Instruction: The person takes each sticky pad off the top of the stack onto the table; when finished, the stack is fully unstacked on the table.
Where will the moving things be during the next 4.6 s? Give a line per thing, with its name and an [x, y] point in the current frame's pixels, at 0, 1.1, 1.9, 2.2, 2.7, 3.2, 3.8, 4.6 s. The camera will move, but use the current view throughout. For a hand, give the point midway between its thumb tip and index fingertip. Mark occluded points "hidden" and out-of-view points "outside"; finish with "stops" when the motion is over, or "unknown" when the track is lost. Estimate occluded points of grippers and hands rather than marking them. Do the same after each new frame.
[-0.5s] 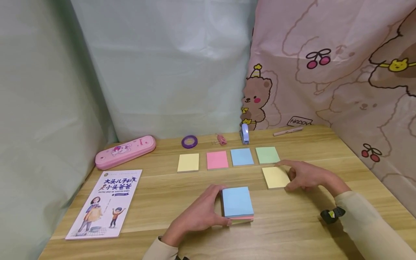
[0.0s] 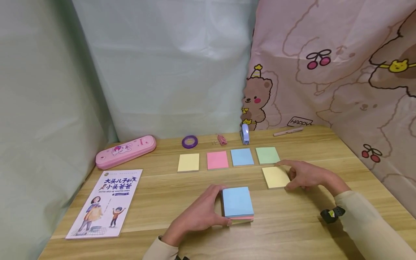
blue sticky pad: [237, 201] [237, 201] [237, 201] [238, 201] [238, 201] [241, 200] [253, 169] [249, 176]
right hand: [273, 178] [256, 179] [234, 204] [234, 203] [234, 203] [237, 200] [249, 170] [246, 177]

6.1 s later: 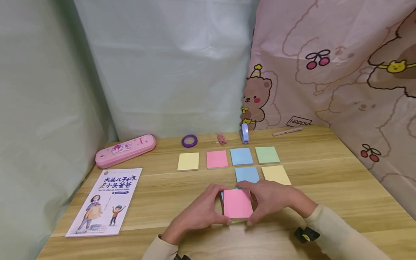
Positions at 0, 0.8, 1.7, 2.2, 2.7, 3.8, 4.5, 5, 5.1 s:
pink sticky pad: [238, 204] [238, 204] [236, 204] [234, 204] [229, 204] [221, 181] stops
left hand: [222, 206] [222, 206] [220, 207] [219, 209] [213, 207] [206, 183] stops

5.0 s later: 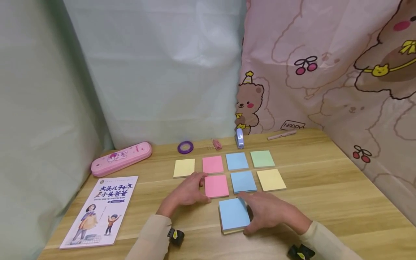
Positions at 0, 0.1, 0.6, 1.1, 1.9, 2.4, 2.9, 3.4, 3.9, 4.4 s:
blue sticky pad: [234, 214] [234, 214] [234, 214] [234, 214] [234, 214] [233, 210] [231, 210] [229, 210] [229, 210] [224, 207]
left hand: [202, 188] [201, 188] [201, 196] [218, 212] [221, 216] [219, 216] [217, 216] [215, 216] [215, 215] [211, 213]

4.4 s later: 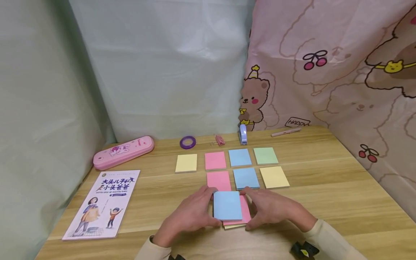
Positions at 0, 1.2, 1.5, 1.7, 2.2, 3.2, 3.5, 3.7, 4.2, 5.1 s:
blue sticky pad: [228, 205] [187, 186] [187, 187] [186, 187] [184, 186] stops
left hand: [213, 209] [173, 191] [173, 192] [172, 192] [171, 190] [168, 189] [172, 190] [191, 198] [220, 214] [220, 215]

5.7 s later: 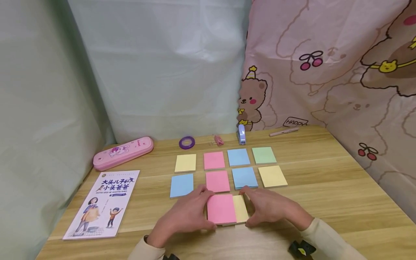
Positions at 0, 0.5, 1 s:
pink sticky pad: [221, 209] [197, 209] [198, 211]
left hand: [207, 211] [184, 213] [186, 215]

